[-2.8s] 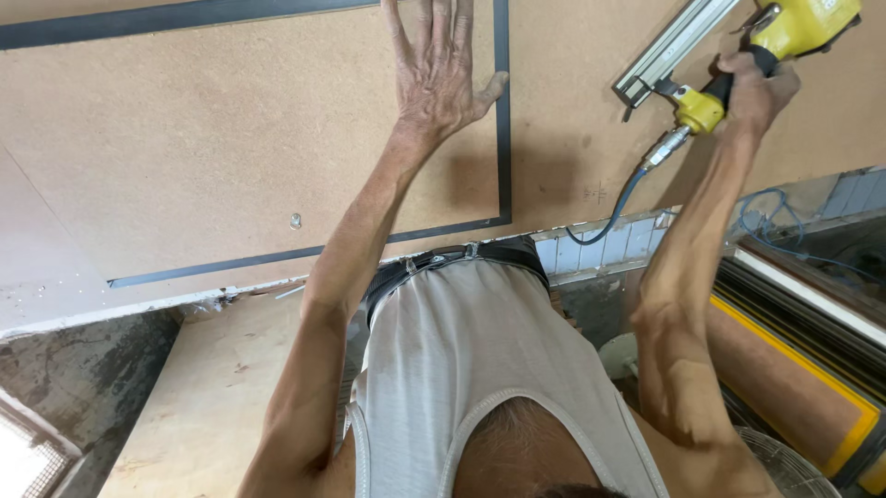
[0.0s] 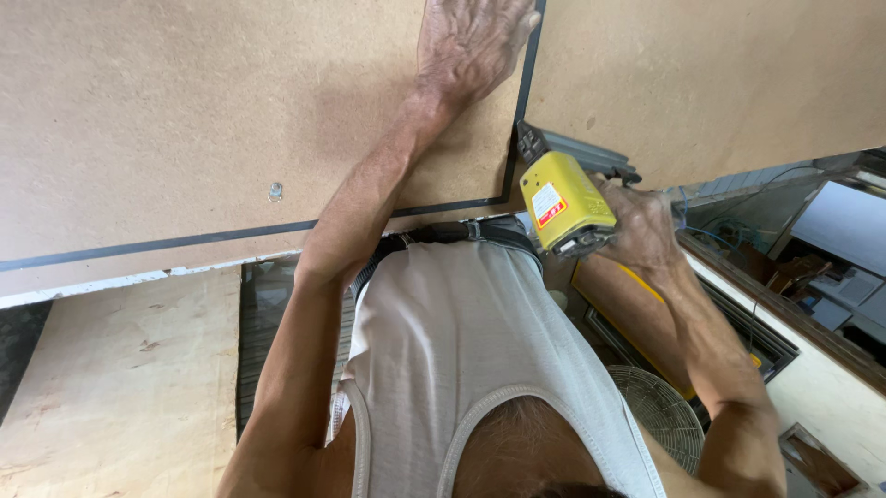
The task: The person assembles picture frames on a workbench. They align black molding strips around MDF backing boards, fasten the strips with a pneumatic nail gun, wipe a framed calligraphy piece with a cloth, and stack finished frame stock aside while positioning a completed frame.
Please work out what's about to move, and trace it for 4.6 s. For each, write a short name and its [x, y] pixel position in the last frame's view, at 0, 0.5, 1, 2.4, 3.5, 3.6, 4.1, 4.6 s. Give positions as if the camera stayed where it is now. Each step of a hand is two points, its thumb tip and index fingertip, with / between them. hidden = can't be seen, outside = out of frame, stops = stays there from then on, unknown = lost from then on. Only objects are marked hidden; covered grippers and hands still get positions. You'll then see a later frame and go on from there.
yellow pneumatic nail gun: [574, 191] [588, 125] [606, 119] [610, 37] [411, 17] [385, 17] outside outside
framed calligraphy picture with MDF back: [249, 97] [244, 87] [245, 87] [241, 73] [152, 70] [158, 64] [119, 41] [134, 51]
left hand: [524, 21]/outside [506, 14]/outside [517, 8]/outside outside outside outside outside outside
right hand: [576, 217]/[593, 171] [589, 167]/[605, 119] [598, 166]/[608, 133] [586, 72]/[592, 38] [393, 71]/[397, 25] [371, 76]/[373, 24] [57, 10]/outside [86, 10]/outside

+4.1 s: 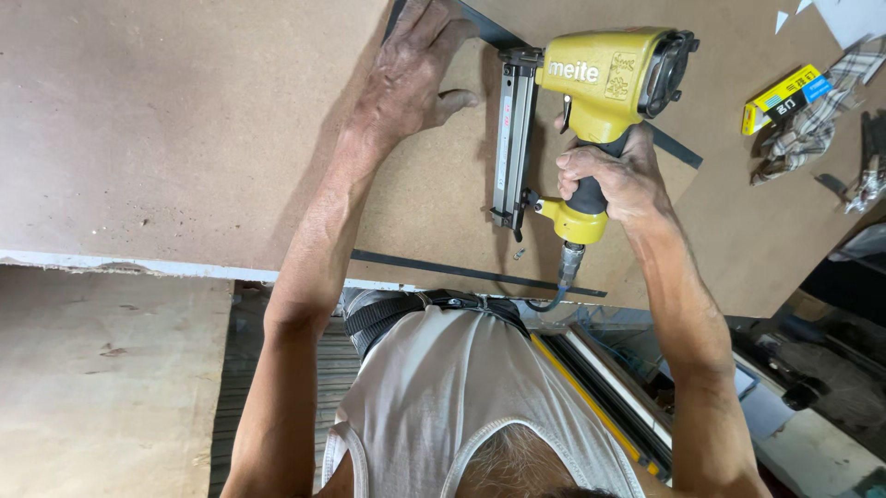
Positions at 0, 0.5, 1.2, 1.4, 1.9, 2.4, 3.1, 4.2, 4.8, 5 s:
yellow pneumatic nail gun: [579, 125] [580, 123] [506, 126] [508, 125] [475, 202] [461, 215] [496, 277] [537, 320] [545, 321] [554, 315]
framed calligraphy picture with MDF back: [505, 159] [490, 160] [469, 179] [470, 179] [469, 168] [451, 176] [485, 183] [512, 209] [481, 209] [481, 206]
left hand: [476, 104]/[474, 28] [477, 100]/[469, 35] [416, 139]/[395, 90] [418, 142]/[397, 93] [384, 213]/[360, 180] [378, 211]/[361, 189] [386, 244]/[385, 198] [401, 238]/[407, 194] [466, 257]/[500, 230] [471, 250]/[500, 229]
right hand: [565, 162]/[564, 128] [567, 163]/[566, 130] [501, 166]/[492, 127] [504, 168]/[493, 129] [476, 244]/[463, 198] [460, 256]/[449, 216] [495, 315]/[484, 276] [530, 345]/[527, 311] [531, 346]/[533, 323] [539, 339]/[541, 315]

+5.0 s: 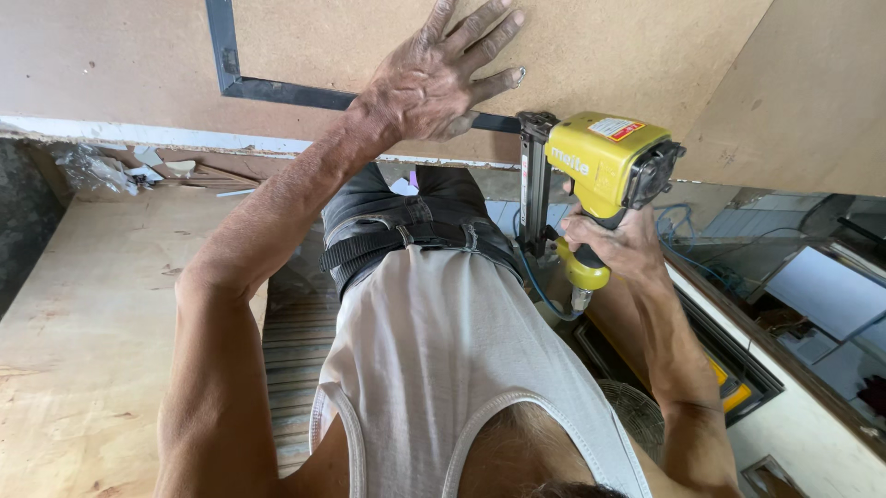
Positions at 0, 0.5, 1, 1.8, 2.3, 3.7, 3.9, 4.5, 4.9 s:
yellow pneumatic nail gun: [588, 187] [625, 211] [690, 203] [725, 187] [781, 82] [729, 63] [732, 65] [718, 18] [707, 13]
framed calligraphy picture with MDF back: [478, 41] [477, 43] [408, 37] [404, 21] outside [687, 212] [723, 194] [758, 74] [804, 24]
left hand: [474, 113]/[508, 73] [470, 113]/[513, 68] [589, 122]/[621, 106] [588, 116]/[614, 101] outside [805, 47]/[783, 39] [723, 131]/[704, 95] [720, 66]/[708, 39] [724, 60]/[699, 32]
right hand: [566, 222]/[570, 189] [601, 245]/[609, 204] [662, 232]/[667, 201] [699, 214]/[703, 186] [777, 85]/[836, 60] [649, 355]/[656, 336] [684, 331]/[689, 312] [727, 213]/[729, 200] [780, 162]/[747, 158]

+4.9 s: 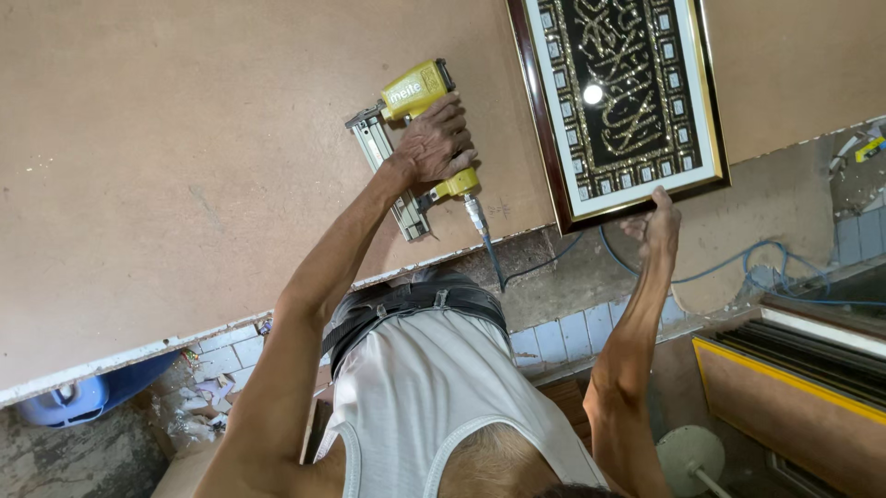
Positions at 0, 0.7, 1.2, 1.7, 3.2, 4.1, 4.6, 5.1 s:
framed calligraphy picture with MDF back: [619, 76] [626, 99] [607, 13] stops
left hand: [477, 152]/[456, 146] [351, 223]/[342, 205] [358, 260]/[345, 249] [350, 245]/[342, 235] [351, 172]/[342, 160] [358, 180]/[335, 158] [362, 182]/[338, 159] [372, 178]/[342, 150]
right hand: [660, 180]/[634, 193] [526, 192]/[556, 143] unknown

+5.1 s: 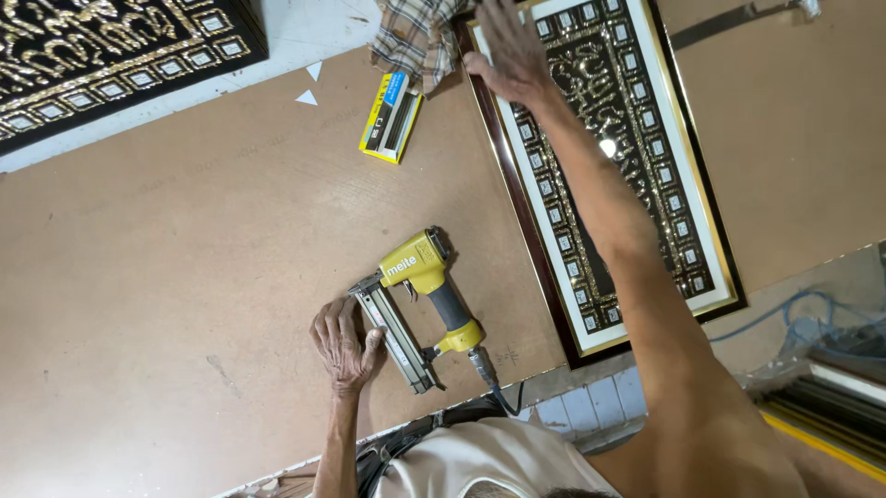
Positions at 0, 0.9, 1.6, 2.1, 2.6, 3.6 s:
left hand: [381, 327]/[352, 297] [374, 312]/[358, 286] [280, 370]/[272, 347] [214, 374]/[212, 344] [205, 381]/[193, 350] [199, 384]/[212, 344]
right hand: [451, 41]/outside [521, 286]/[544, 244] [672, 481]/[634, 417] [609, 371]/[638, 346] [612, 343]/[671, 333] [725, 461]/[698, 399]

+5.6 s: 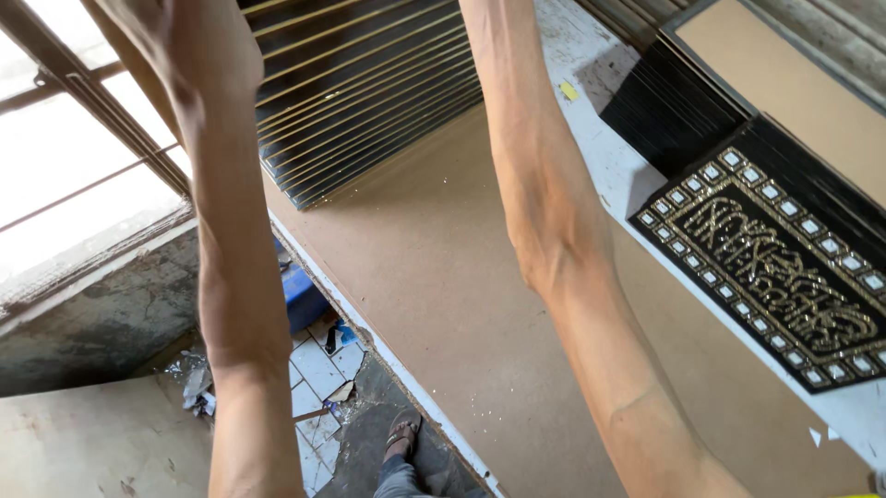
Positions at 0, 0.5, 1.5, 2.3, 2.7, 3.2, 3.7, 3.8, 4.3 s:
black frame with glass and white inner border: hidden [481, 238] [540, 398] [518, 423] [536, 415] [582, 437] [591, 450] [584, 445] [569, 420]
plaid cloth: outside outside hidden outside outside [639, 457] [533, 383] [523, 375] outside

